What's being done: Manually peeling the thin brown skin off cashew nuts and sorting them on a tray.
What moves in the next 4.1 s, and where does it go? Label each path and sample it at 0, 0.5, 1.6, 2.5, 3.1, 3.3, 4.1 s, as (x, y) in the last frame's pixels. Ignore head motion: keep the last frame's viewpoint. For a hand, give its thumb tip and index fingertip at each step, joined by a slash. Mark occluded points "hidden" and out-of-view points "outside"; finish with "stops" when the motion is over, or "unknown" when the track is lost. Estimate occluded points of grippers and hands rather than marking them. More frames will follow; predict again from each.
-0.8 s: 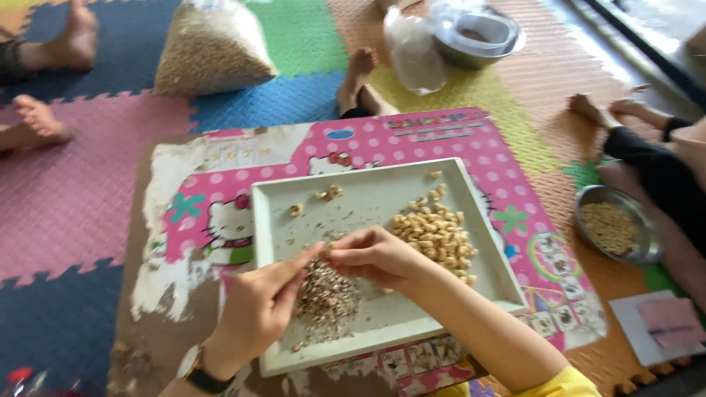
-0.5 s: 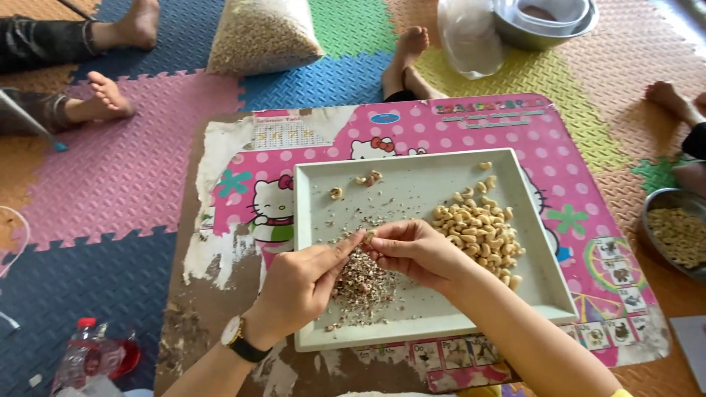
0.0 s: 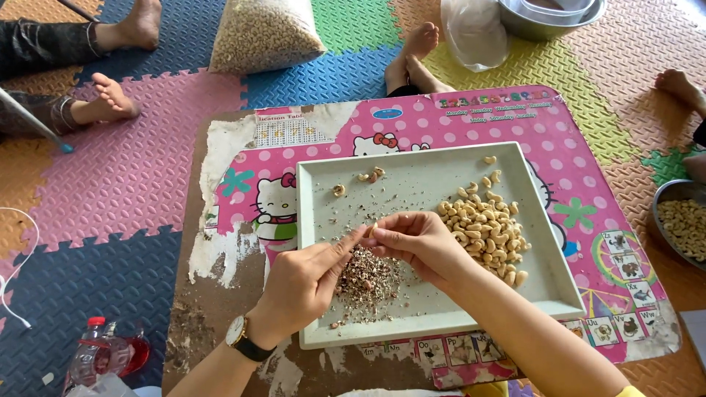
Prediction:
cashew nut: (370, 232) (368, 238) stops
right hand: (379, 235)/(371, 230) (377, 245)/(365, 230) (373, 252)/(365, 232) (371, 253)/(368, 233) (372, 258)/(366, 238) (368, 259)/(366, 239) (373, 254)/(363, 238)

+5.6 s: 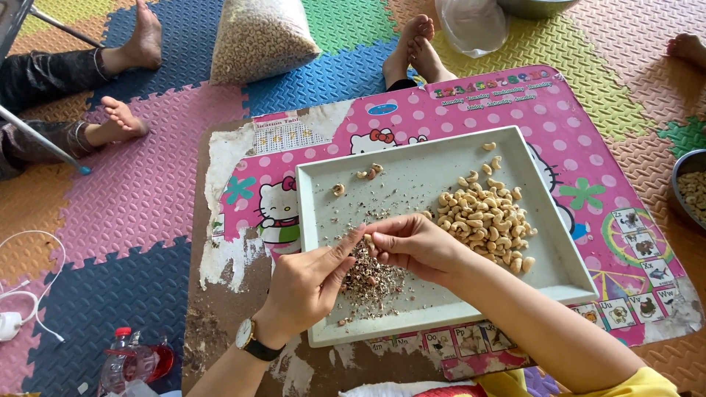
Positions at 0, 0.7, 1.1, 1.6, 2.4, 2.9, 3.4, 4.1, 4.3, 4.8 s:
left hand: (351, 263)/(357, 231) (340, 262)/(361, 236) (342, 251)/(361, 238) (348, 261)/(351, 223) (343, 262)/(360, 230) (338, 260)/(359, 229) (340, 255)/(360, 230) (350, 260)/(360, 227) (352, 263)/(361, 228) (340, 255)/(352, 229)

